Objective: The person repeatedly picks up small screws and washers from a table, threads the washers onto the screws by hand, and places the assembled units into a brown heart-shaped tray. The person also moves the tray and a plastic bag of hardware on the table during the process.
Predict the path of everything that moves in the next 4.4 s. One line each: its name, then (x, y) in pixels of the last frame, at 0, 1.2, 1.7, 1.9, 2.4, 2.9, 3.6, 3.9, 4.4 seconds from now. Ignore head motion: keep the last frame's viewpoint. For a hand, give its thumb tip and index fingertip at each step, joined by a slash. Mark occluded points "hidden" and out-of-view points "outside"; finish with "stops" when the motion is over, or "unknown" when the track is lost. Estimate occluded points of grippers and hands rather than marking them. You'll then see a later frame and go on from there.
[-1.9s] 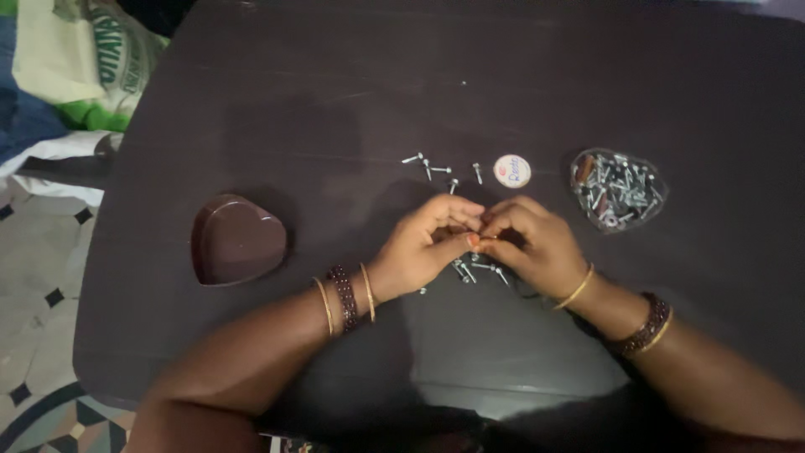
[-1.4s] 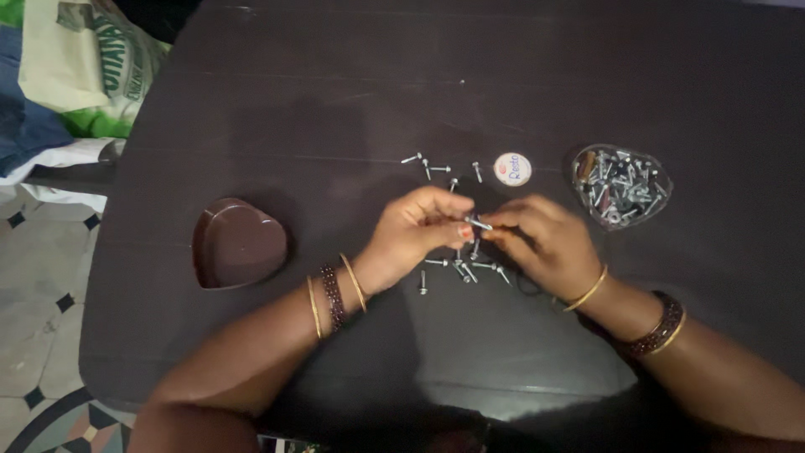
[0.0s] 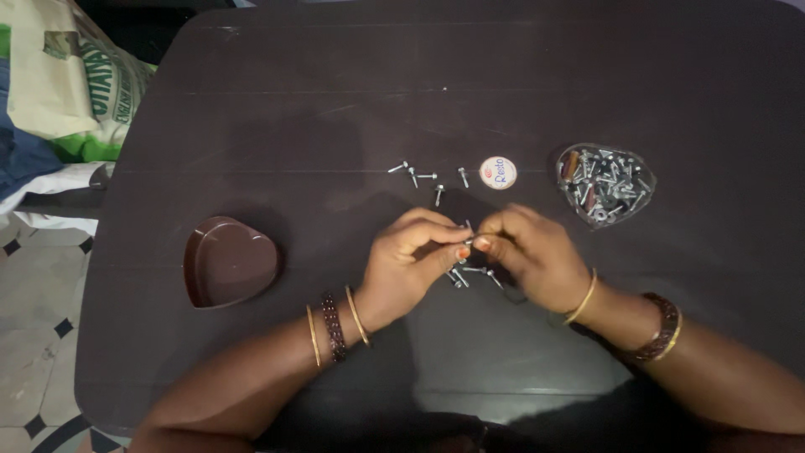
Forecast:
silver screw with black washer: (468, 243) (471, 253) (464, 246) (466, 259) (463, 241) (463, 238) (472, 253) (460, 242) (473, 255)
left hand: (462, 253)/(465, 236) (468, 260)/(469, 237) (456, 256)/(453, 219) (463, 270)/(464, 229) (455, 245)/(449, 210) (456, 244)/(463, 228) (463, 261)/(467, 245) (451, 243)/(455, 231) (464, 263)/(465, 247)
right hand: (480, 244)/(487, 239) (485, 246)/(480, 258) (478, 253)/(478, 248) (483, 251)/(477, 265) (468, 251)/(472, 239) (477, 254)/(477, 239) (486, 246)/(480, 258) (470, 256)/(474, 245) (485, 248)/(478, 266)

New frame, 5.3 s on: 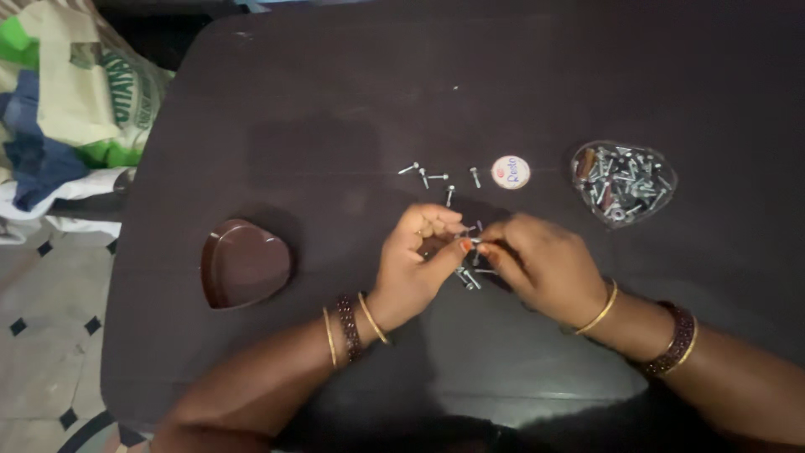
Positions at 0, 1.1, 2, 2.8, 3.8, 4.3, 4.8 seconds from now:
left hand: (467, 247)/(457, 220) (479, 267)/(476, 240) (473, 265)/(479, 242) (473, 261)/(475, 236) (473, 254)/(472, 227) (466, 246)/(465, 222) (471, 251)/(471, 229)
right hand: (484, 253)/(490, 242) (496, 247)/(486, 260) (493, 249)/(487, 266) (490, 248)/(483, 258) (490, 252)/(490, 246) (481, 256)/(484, 244) (481, 242)/(479, 249)

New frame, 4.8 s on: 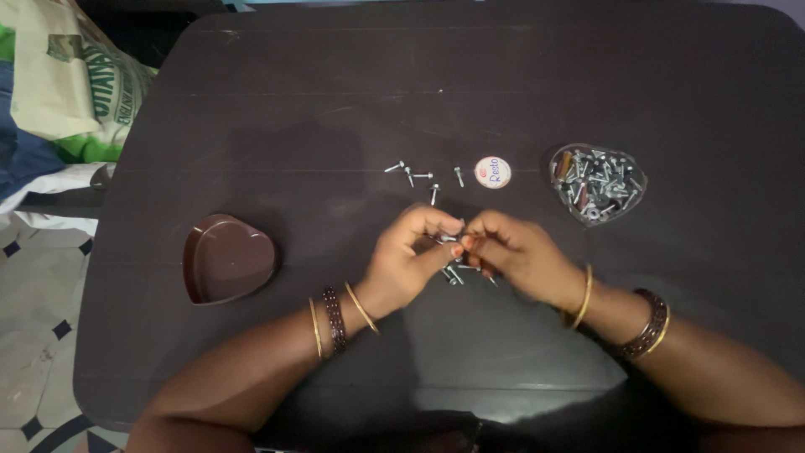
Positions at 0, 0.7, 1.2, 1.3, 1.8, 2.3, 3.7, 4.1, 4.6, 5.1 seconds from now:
left hand: (458, 249)/(458, 226) (455, 244)/(454, 224) (460, 253)/(459, 234) (454, 241)/(453, 225) (459, 248)/(457, 232) (453, 239)/(451, 221) (479, 303)/(493, 257) (474, 293)/(482, 268) (470, 278)/(468, 274) (456, 284)/(482, 269)
right hand: (467, 240)/(465, 247) (470, 246)/(475, 235) (471, 244)/(470, 255) (469, 249)/(473, 241) (468, 242)/(469, 249) (475, 248)/(475, 231) (617, 137)/(624, 128) (572, 151)/(579, 143) (591, 161)/(591, 150) (588, 172)/(584, 152)

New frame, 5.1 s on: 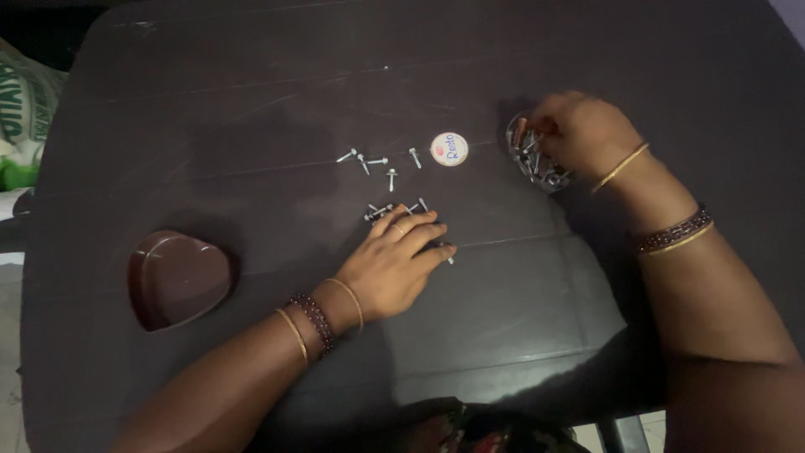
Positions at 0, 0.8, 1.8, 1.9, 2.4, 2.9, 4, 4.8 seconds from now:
silver screw: hidden hidden hidden (440, 232) (428, 234) (486, 206) hidden hidden
left hand: (423, 272)/(448, 253) (436, 265)/(434, 258) (432, 245)/(443, 209) (435, 243)/(443, 206) (431, 240)/(438, 209) (417, 244)/(427, 229) (425, 239)/(424, 232) (404, 233)/(403, 223)
right hand: (543, 141)/(538, 121) (524, 145)/(519, 140) (450, 252)/(441, 235) (445, 239)/(445, 226) (440, 248)/(436, 239) (498, 207)/(507, 202) (599, 152)/(584, 150) (448, 274)/(449, 259)

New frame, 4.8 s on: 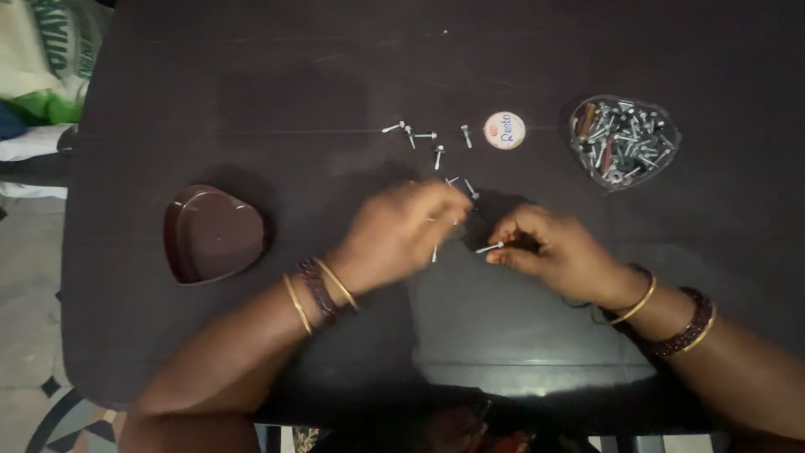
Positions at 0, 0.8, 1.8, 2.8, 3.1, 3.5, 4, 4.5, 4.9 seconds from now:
brown heart-shaped tray: (214, 234) (214, 234) (214, 234) (214, 234) (214, 234) (252, 232) (403, 240) (539, 280) (584, 217)
clear plastic container of screws: (624, 141) (624, 141) (624, 141) (624, 141) (624, 141) (624, 141) (675, 145) outside outside
left hand: (457, 216)/(456, 205) (438, 217)/(449, 194) (479, 246)/(494, 225) (307, 128)/(329, 113) (156, 175)/(177, 173) (213, 210)/(200, 203) (359, 242)/(359, 198) (509, 249)/(521, 209) (547, 217)/(527, 172)
right hand: (496, 263)/(498, 248) (495, 261)/(502, 250) (497, 252)/(498, 241) (513, 236)/(510, 232) (515, 224)/(502, 219) (582, 203)/(606, 174) (683, 199)/(701, 191) outside outside

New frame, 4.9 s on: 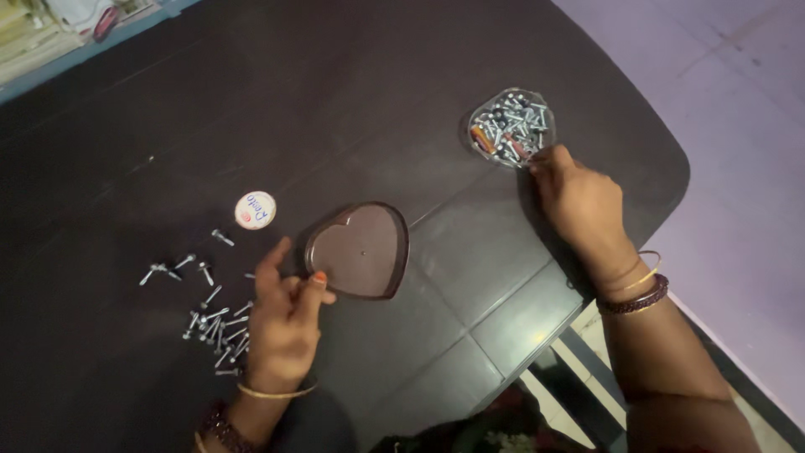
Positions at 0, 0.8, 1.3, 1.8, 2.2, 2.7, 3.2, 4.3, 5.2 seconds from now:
brown heart-shaped tray: (358, 252) (332, 249) (315, 254) (317, 245) (319, 237) (322, 235) (298, 250) stops
clear plastic container of screws: (511, 127) (507, 153) stops
silver screw: hidden hidden (288, 245) (280, 234) (281, 235) (279, 231) (283, 244) stops
silver screw: hidden hidden hidden hidden hidden hidden hidden (263, 351) (277, 236)
left hand: (322, 277)/(286, 245) (330, 295)/(310, 263) (213, 347)/(208, 332) (218, 354)/(214, 334) (231, 347)/(224, 327) (252, 348)/(240, 325) (224, 346)/(214, 329) (269, 367)/(270, 364) (283, 386)/(284, 373)
right hand: (537, 167)/(546, 157) (344, 233)/(330, 232) (305, 237)/(281, 223) (297, 225)/(292, 218) (291, 237)/(284, 222) (289, 237)/(296, 217) (305, 190)/(298, 188) (275, 351)/(250, 347) (292, 232)/(284, 215)

